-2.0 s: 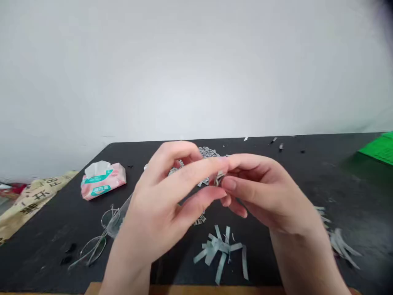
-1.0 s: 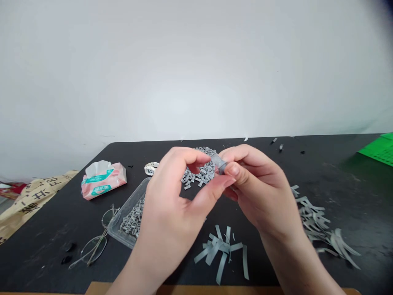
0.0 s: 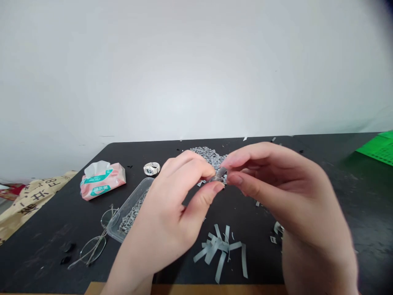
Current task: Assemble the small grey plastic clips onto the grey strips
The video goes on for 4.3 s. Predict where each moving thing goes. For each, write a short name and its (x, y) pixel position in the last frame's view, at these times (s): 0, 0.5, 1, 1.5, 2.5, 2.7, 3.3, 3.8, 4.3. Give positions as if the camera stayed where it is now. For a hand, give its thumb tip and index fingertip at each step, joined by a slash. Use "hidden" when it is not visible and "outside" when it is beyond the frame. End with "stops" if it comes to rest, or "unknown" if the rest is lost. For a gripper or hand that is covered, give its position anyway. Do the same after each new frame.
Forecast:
grey strip with small clip: (219, 173) (221, 179) (216, 186) (219, 179) (213, 176) (211, 180) (204, 168) hidden hidden
left hand: (209, 178)/(213, 190) (213, 180)/(224, 184) (211, 186)/(219, 201) (208, 181)/(216, 188) (208, 181)/(222, 176) (211, 182)/(218, 186) (184, 157)/(184, 161) unknown
right hand: (224, 176)/(225, 171) (224, 174)/(229, 190) (219, 178)/(220, 194) (220, 183)/(220, 173) (213, 183)/(219, 185) (217, 177)/(225, 191) (204, 166)/(202, 164) (216, 190)/(222, 197) (216, 226)/(218, 229)

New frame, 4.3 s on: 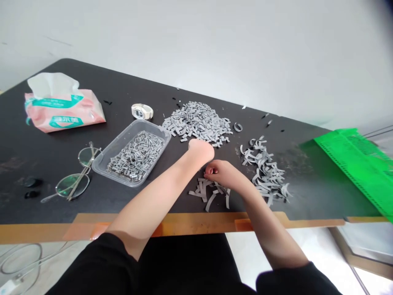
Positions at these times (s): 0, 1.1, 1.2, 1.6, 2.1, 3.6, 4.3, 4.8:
short grey strip: hidden (218, 152) (218, 152) (217, 152) (217, 155) (215, 153) (214, 155) (212, 158)
small grey clip: hidden (214, 148) (215, 150) (214, 151) (214, 155) (217, 154) (222, 157) (214, 157)
right hand: (207, 175)/(209, 178) (215, 154)/(218, 153) (216, 151)/(219, 151) (219, 151)/(217, 149) (221, 151)/(220, 152) (222, 156)/(220, 150) (224, 158)/(223, 154) (214, 154)/(213, 151)

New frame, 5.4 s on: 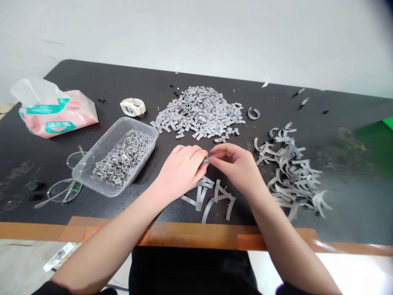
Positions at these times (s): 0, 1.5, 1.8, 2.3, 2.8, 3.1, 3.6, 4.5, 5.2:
left hand: (205, 161)/(205, 160) (207, 158)/(206, 160) (207, 157)/(212, 151) (204, 156)/(210, 157) (207, 159)/(210, 162) (205, 157)/(208, 162) (208, 158)/(207, 155) (207, 158)/(206, 161) (203, 161)/(204, 164)

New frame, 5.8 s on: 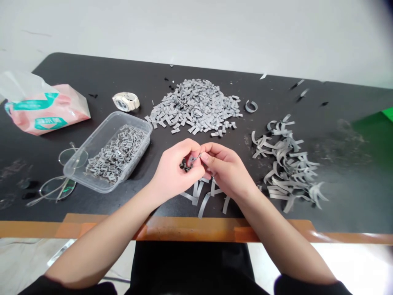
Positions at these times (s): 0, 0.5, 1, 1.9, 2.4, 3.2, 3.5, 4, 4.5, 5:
short grey strip: (197, 157) (196, 158) (208, 145) (199, 161) (203, 152) (204, 143) (211, 144) (206, 151) (201, 152) (208, 144)
small grey clip: (198, 157) (196, 157) hidden hidden (201, 153) (201, 146) (202, 146) (206, 152) (204, 152) (205, 144)
left hand: (196, 159)/(194, 164) (195, 163)/(190, 164) (197, 145)/(197, 146) (190, 157)/(194, 157) (199, 155)/(201, 153) (204, 145)/(203, 149) (199, 150)/(203, 148) (203, 155)/(205, 153) (202, 155)/(205, 154) (205, 149)/(204, 147)
right hand: (199, 152)/(198, 158) (198, 152)/(199, 156) (208, 139)/(211, 145) (200, 163)/(204, 166) (203, 150)/(203, 152) (207, 149)/(200, 152) (212, 146)/(211, 138) (207, 153)/(208, 147) (206, 149)/(206, 145) (214, 146)/(211, 141)

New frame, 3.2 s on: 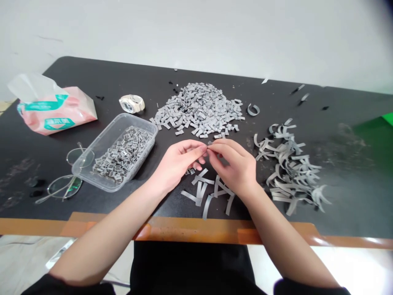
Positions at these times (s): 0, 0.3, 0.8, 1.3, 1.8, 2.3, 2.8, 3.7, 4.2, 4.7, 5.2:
short grey strip: (209, 144) (216, 146) (211, 152) (206, 154) (213, 145) (213, 153) (205, 154) (207, 155) (205, 154) (204, 158) (208, 153)
small grey clip: (206, 147) (207, 148) (211, 153) (208, 153) (210, 146) (214, 153) (209, 153) stops
left hand: (209, 147)/(208, 150) (204, 151)/(208, 150) (207, 156)/(210, 155) (207, 156)/(210, 155) (210, 150)/(208, 149) (212, 154)/(213, 153) (206, 155)/(209, 157) (207, 156)/(203, 159) stops
right hand: (212, 150)/(205, 153) (217, 147)/(215, 139) (212, 155)/(213, 149) (211, 151)/(210, 147) (219, 147)/(216, 142) (214, 154)/(216, 153) (210, 150)/(211, 151) (209, 152)/(206, 148) (208, 155)/(207, 146) (207, 154)/(210, 149) (207, 157)/(211, 150)

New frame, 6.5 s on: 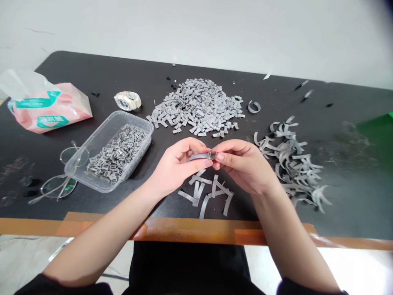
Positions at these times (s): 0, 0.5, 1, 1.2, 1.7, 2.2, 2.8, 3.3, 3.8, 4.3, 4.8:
short grey strip: (200, 156) (203, 158) (199, 156) (200, 157) (205, 160) (200, 158) (202, 154) (205, 151) (204, 146) (208, 149) (208, 152)
small grey clip: (209, 155) (211, 158) (205, 154) (202, 157) (204, 154) (207, 151) (205, 153) (205, 150) (208, 147) (208, 149) (208, 152)
left hand: (215, 161)/(201, 158) (220, 163)/(206, 160) (202, 155)/(199, 159) (201, 155)/(199, 159) (202, 158)/(200, 160) (203, 157)/(202, 154) (201, 154)/(200, 155) (206, 153)/(203, 151) (205, 151)/(206, 145) (201, 151)/(207, 145) (203, 152)/(207, 151)
right hand: (212, 157)/(215, 154) (211, 163)/(217, 154) (205, 157)/(210, 150) (204, 159)/(206, 151) (209, 160)/(202, 155) (211, 154)/(206, 147) (207, 155)/(208, 148) (203, 156)/(202, 155) (215, 148)/(213, 146) (208, 153)/(210, 147) (207, 155)/(208, 150)

